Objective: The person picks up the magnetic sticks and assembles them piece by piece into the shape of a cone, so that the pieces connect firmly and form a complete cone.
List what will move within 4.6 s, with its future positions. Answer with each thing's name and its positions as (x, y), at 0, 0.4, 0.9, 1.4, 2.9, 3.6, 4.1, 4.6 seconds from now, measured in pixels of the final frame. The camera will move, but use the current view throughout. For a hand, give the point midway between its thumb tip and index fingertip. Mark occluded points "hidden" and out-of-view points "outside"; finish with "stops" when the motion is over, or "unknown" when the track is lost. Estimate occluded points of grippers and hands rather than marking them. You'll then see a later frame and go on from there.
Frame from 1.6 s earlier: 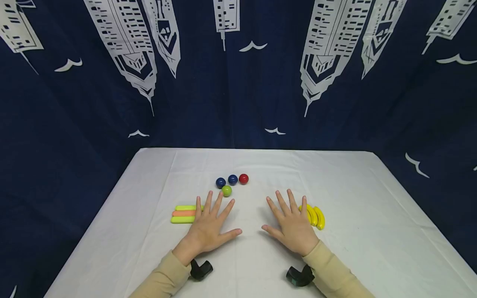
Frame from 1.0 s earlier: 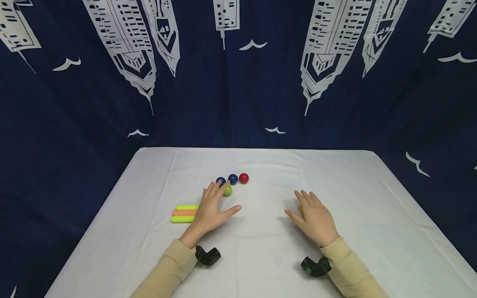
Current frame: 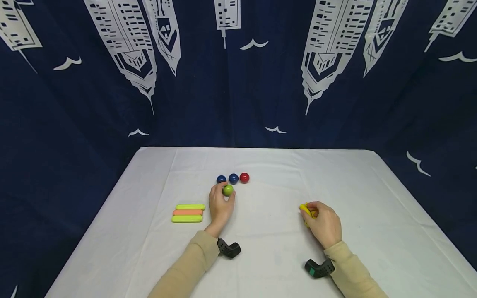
green magnetic ball: (228, 190) (229, 192) (229, 193) (229, 197) (240, 204) (245, 208) stops
yellow curved magnetic stick: (306, 212) (307, 212) (303, 215) (301, 215) (265, 216) (263, 217) stops
left hand: (236, 187) (237, 189) (236, 191) (236, 195) (246, 202) (250, 207) stops
right hand: (310, 209) (310, 210) (308, 212) (305, 213) (266, 210) (265, 212) stops

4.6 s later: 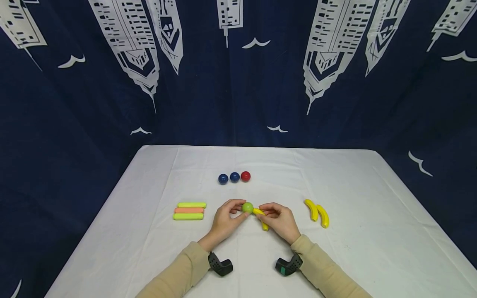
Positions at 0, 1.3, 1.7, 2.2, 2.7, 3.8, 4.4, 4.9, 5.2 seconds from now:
green magnetic ball: (247, 208) (243, 206) (245, 211) (252, 221) stops
yellow curved magnetic stick: (262, 216) (258, 211) (260, 209) (259, 207) (253, 207) (243, 209) stops
right hand: (264, 212) (264, 212) (268, 209) (270, 206) (260, 215) (265, 211) (310, 198) stops

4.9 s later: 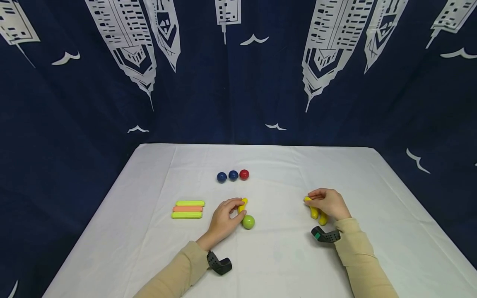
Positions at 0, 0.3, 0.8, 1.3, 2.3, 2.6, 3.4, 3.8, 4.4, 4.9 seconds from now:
green magnetic ball: (249, 222) (249, 222) (249, 222) (249, 222) (253, 223) (252, 223) (259, 224) (261, 224) (263, 213) (263, 212)
yellow curved magnetic stick: (241, 208) (242, 208) (242, 208) (242, 208) (243, 210) (243, 211) (244, 216) stops
yellow curved magnetic stick: (312, 208) (312, 207) (296, 206) (280, 210) (266, 214) (265, 213) (266, 210) (266, 209) (259, 198) (257, 197)
right hand: (312, 200) (311, 198) (297, 195) (282, 200) (270, 204) (269, 204) (270, 205) (271, 204) (268, 212) (267, 211)

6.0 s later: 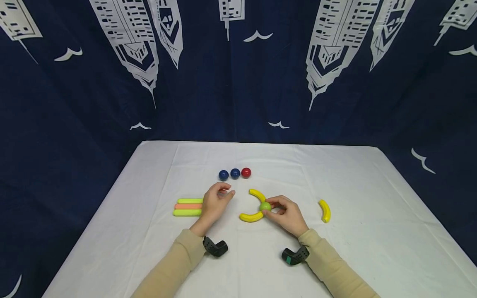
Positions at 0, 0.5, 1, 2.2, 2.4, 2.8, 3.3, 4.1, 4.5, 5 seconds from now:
green magnetic ball: (265, 207) (266, 207) (266, 207) (265, 208) (265, 208) (265, 208) (264, 208) (265, 209) (263, 212) (258, 215)
blue magnetic ball: (224, 175) (224, 175) (225, 174) (238, 190) (239, 191) (240, 192) (241, 192) (246, 189) (249, 188) (256, 190)
left hand: (238, 189) (229, 172) (231, 172) (243, 190) (245, 192) (246, 193) (246, 192) (255, 215) (254, 216) (248, 211)

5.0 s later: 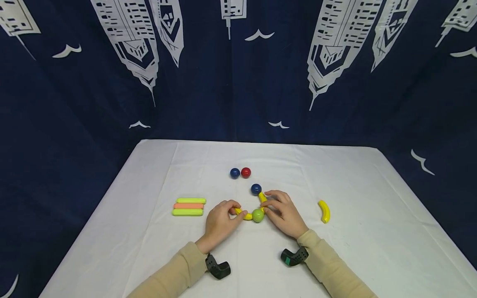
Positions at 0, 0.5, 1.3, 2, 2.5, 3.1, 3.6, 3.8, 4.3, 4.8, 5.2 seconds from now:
green magnetic ball: (258, 215) (253, 217) (241, 210) (236, 207) (238, 208) (238, 208) (238, 208) (239, 207) (240, 210) (242, 211) (243, 213)
yellow curved magnetic stick: (242, 215) (240, 210) (241, 195) (247, 197) (251, 199) (251, 199) (251, 199) (251, 199) (253, 201) stops
yellow curved magnetic stick: (263, 200) (265, 205) (258, 215) (246, 223) (247, 226) (247, 226) (247, 226) (247, 226) (249, 227) (252, 229) (254, 230)
yellow curved magnetic stick: (326, 211) (326, 211) (326, 211) (326, 211) (326, 211) (326, 211) (326, 212) (322, 211) (299, 212) (287, 213) (283, 215)
blue magnetic ball: (256, 190) (262, 193) (269, 202) (263, 221) (264, 226) (264, 226) (264, 226) (264, 226) (266, 227) (269, 228) (271, 229)
right hand: (268, 208) (265, 213) (273, 200) (267, 222) (283, 211) (325, 199) (325, 202) (320, 201) (300, 201) (290, 204) (286, 206)

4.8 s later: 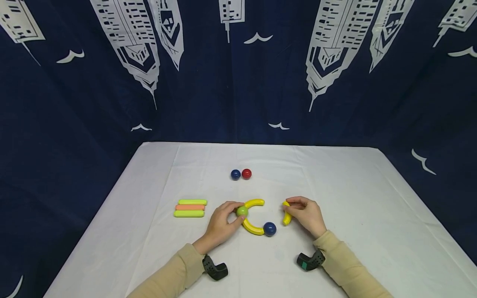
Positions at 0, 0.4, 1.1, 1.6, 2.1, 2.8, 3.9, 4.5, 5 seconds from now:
green magnetic ball: (242, 212) (243, 214) (244, 214) (242, 215) (243, 217) (251, 227) (261, 230) stops
yellow curved magnetic stick: (254, 202) (255, 203) (255, 202) (250, 201) (246, 201) (245, 211) (248, 217) stops
yellow curved magnetic stick: (253, 229) (255, 230) (256, 231) (258, 229) (260, 227) (269, 226) (276, 221) stops
yellow curved magnetic stick: (288, 214) (284, 215) (281, 214) (277, 207) (273, 200) (264, 197) stops
blue magnetic ball: (270, 228) (272, 229) (273, 228) (273, 222) (273, 216) (274, 209) (275, 204) stops
left hand: (249, 210) (251, 212) (251, 213) (249, 214) (251, 217) (258, 227) (260, 226) (252, 189) (241, 167)
right hand: (290, 205) (286, 206) (283, 206) (282, 209) (278, 217) (281, 208) stops

